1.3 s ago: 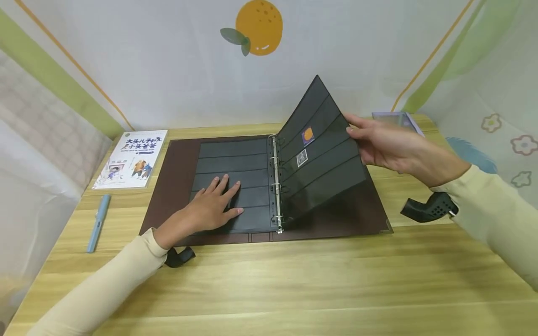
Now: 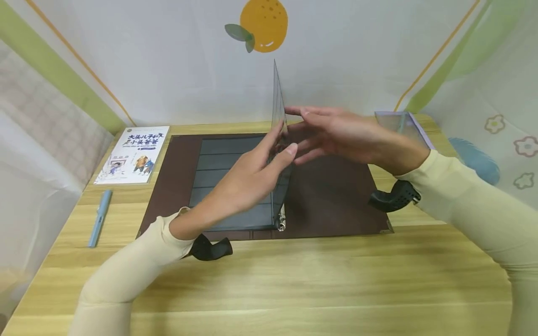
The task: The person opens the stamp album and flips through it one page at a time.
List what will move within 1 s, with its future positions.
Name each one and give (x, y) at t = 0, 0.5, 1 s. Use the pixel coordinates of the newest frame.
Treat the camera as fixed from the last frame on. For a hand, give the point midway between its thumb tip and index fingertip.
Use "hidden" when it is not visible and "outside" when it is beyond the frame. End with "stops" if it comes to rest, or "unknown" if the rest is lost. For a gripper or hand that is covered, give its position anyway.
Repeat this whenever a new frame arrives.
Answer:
black stamp album page: (280, 145) (270, 144) (235, 158)
left hand: (290, 130) (268, 130) (201, 151)
right hand: (290, 112) (316, 189) (317, 190)

